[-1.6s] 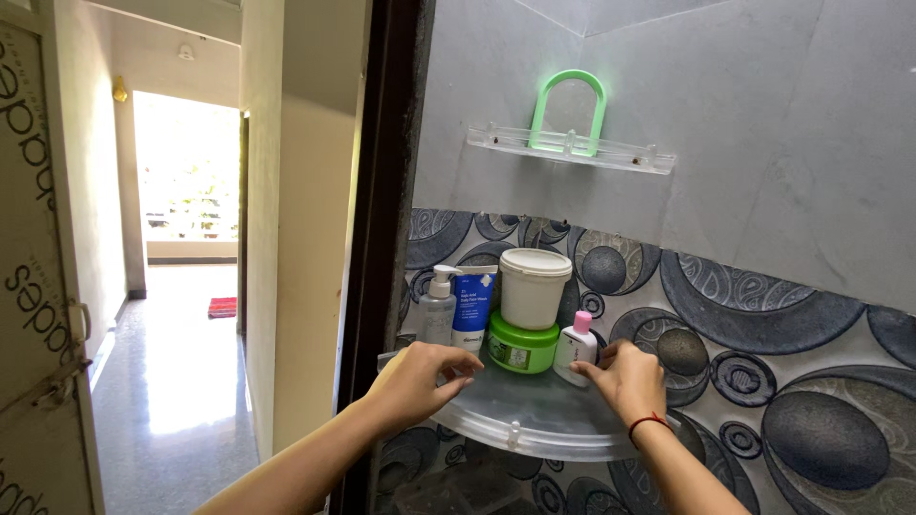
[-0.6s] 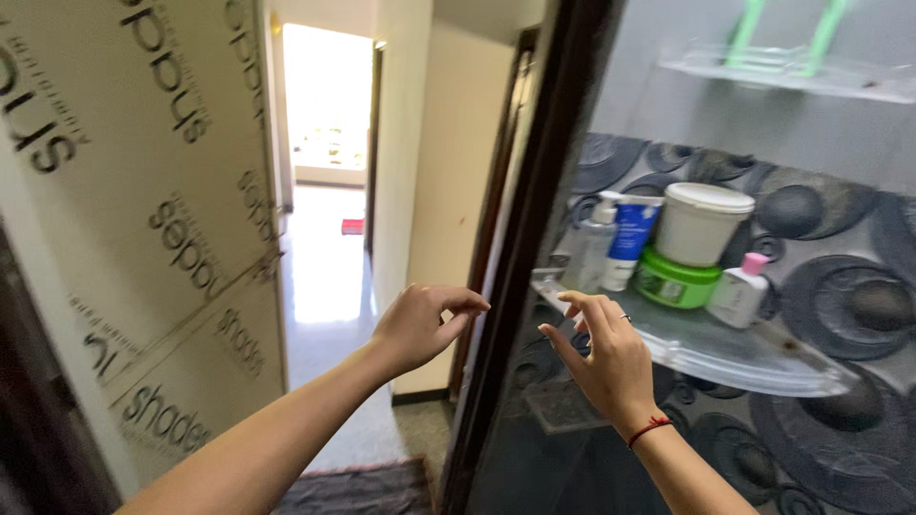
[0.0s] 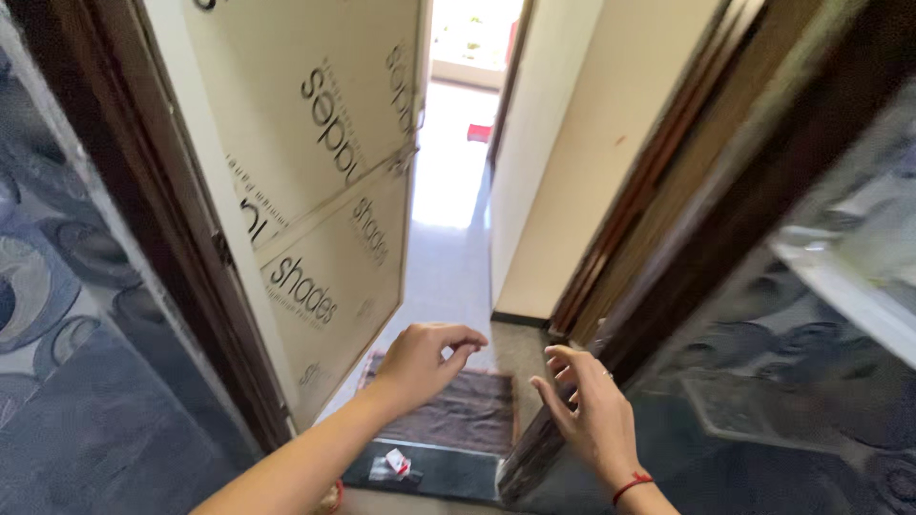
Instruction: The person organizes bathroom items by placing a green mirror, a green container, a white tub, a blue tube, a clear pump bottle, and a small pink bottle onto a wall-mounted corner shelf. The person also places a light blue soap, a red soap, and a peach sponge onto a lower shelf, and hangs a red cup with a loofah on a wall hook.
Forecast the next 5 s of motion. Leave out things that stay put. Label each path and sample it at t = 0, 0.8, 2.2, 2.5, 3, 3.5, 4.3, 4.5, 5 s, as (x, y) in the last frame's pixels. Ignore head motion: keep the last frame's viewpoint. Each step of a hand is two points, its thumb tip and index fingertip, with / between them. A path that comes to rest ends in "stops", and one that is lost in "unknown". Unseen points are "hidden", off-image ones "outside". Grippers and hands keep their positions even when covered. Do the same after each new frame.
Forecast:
light blue oval soap: hidden outside outside outside outside outside (529, 497) (568, 488) (705, 463)
left hand: (473, 347)/(483, 339) (395, 514)/(396, 495) outside outside outside outside outside/(529, 477) (561, 508)/(563, 466) (691, 483)/(697, 439)
right hand: (537, 381)/(553, 351) (456, 497)/(462, 472) outside outside outside outside (561, 495)/(547, 490) (593, 499)/(592, 489) (717, 502)/(697, 505)

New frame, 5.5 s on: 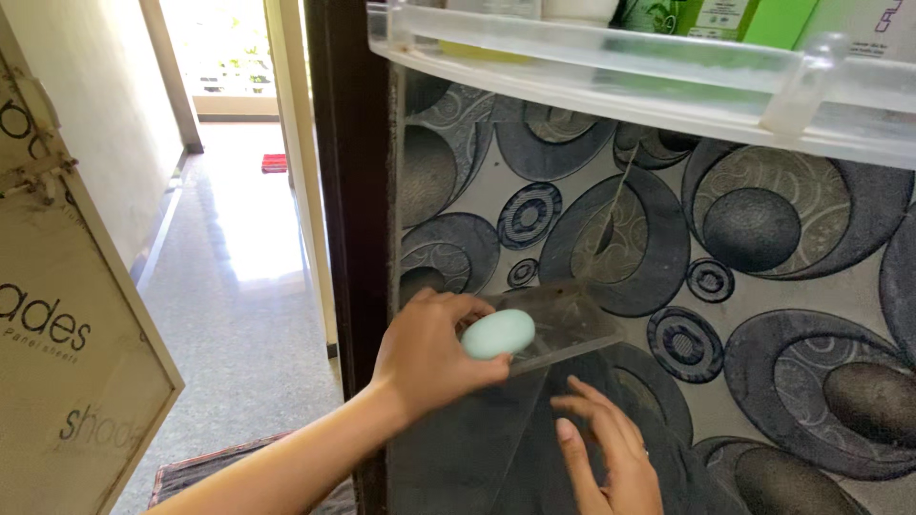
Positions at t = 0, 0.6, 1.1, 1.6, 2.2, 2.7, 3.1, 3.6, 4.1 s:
light blue oval soap: (498, 335) (503, 331) (502, 327) (499, 324) (443, 312) stops
left hand: (506, 363)/(490, 319) (501, 350)/(491, 326) (498, 352)/(489, 328) (500, 347)/(484, 318) (349, 372)/(351, 354) (119, 511)/(121, 497) outside outside outside
right hand: (565, 417)/(558, 401) (543, 397)/(549, 353) (548, 392)/(557, 354) (546, 393)/(562, 348) (462, 457)/(496, 406) outside/(322, 497) outside outside outside

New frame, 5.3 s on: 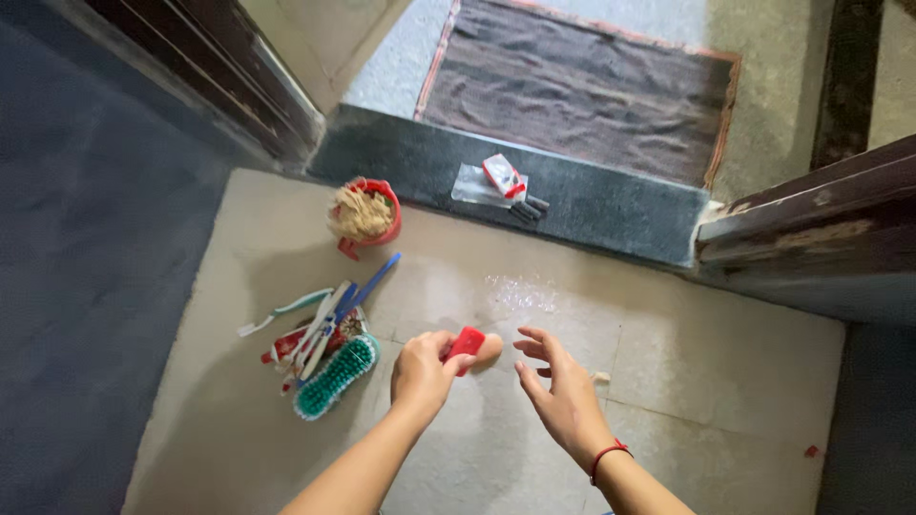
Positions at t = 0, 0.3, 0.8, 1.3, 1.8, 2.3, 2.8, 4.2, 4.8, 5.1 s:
red soap bar: (465, 346) (490, 346) (536, 390) (802, 404) hidden hidden hidden hidden hidden hidden
left hand: (471, 358)/(456, 344) (494, 350)/(476, 322) (532, 382)/(508, 332) (748, 447)/(698, 302) unknown
right hand: (519, 365)/(521, 329) (531, 340)/(537, 301) (581, 363)/(569, 329) (844, 355)/(760, 306) unknown

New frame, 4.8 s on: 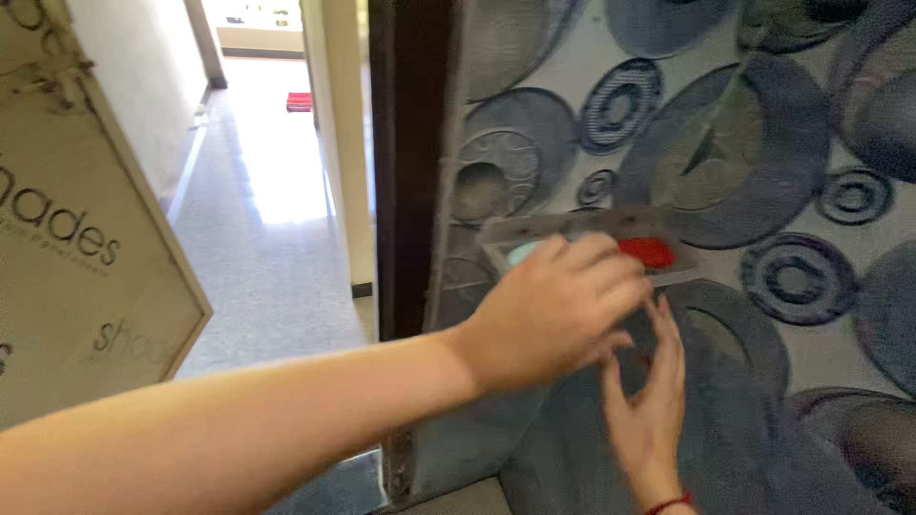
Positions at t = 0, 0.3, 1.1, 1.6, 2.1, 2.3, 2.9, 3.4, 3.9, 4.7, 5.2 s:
left hand: (613, 354)/(632, 293) (477, 419)/(489, 356) outside outside outside outside outside outside outside outside outside
right hand: (603, 352)/(652, 302) (484, 442)/(505, 385) outside outside outside outside outside outside outside outside outside

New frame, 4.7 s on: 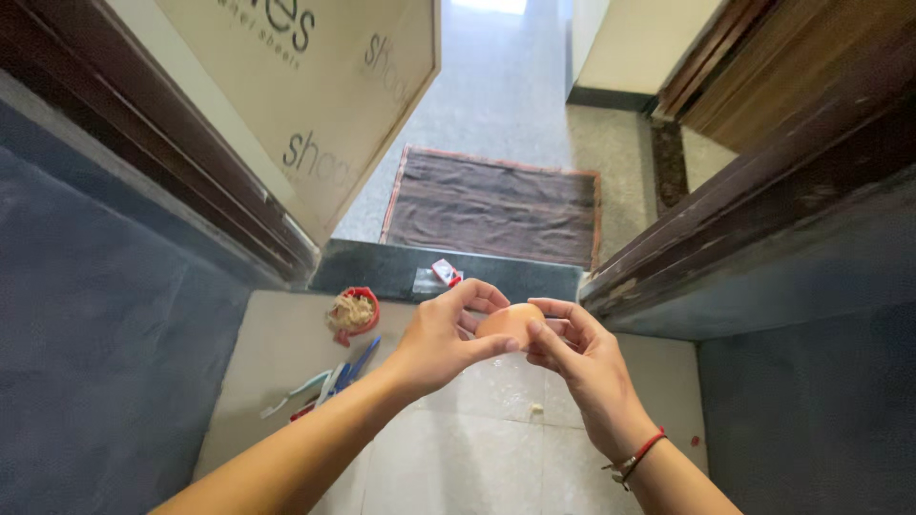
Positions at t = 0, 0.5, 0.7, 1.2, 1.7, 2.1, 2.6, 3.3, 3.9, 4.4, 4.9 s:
peach oval soap: (510, 326) (596, 276) (682, 262) outside outside outside outside outside hidden hidden hidden
left hand: (515, 345)/(500, 309) (586, 309)/(578, 246) (668, 303)/(655, 232) outside outside outside outside outside (536, 249)/(522, 239) (382, 292)/(376, 290) (377, 314)/(373, 309)
right hand: (537, 323)/(529, 306) (634, 271)/(615, 257) (728, 270)/(704, 246) outside outside outside outside (888, 294)/(877, 298) (592, 335)/(591, 330) (486, 331)/(496, 345) (467, 296)/(459, 301)

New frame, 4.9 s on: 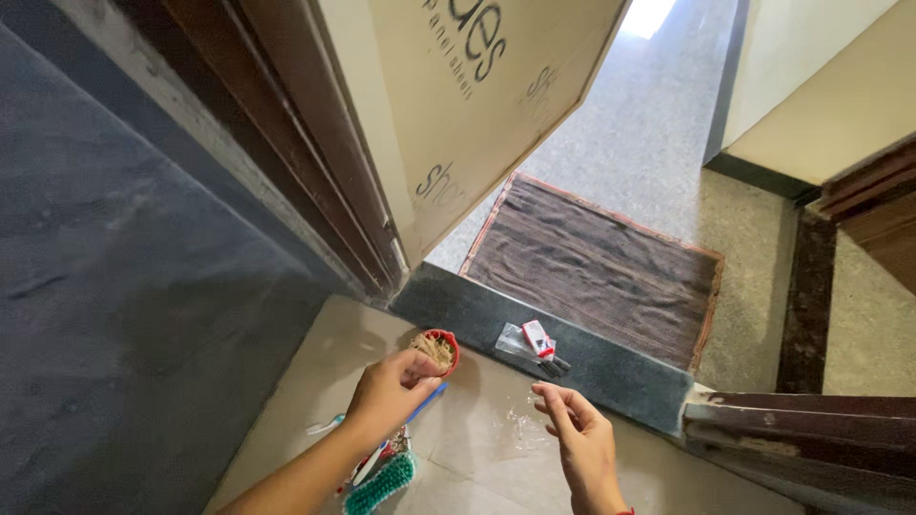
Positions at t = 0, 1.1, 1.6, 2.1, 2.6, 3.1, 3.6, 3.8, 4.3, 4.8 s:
red mug with loofah: (434, 353) (439, 348) (438, 344) (439, 339) (451, 318) (508, 332) hidden hidden hidden hidden
left hand: (436, 382)/(432, 371) (437, 389)/(425, 375) (419, 357)/(429, 362) (418, 365)/(416, 355) (424, 335)/(416, 325) (432, 322)/(430, 288) unknown
right hand: (549, 392)/(534, 390) (500, 397)/(492, 396) (506, 399)/(499, 397) (510, 379)/(501, 375) (512, 380)/(532, 317) (568, 442)/(658, 226) unknown

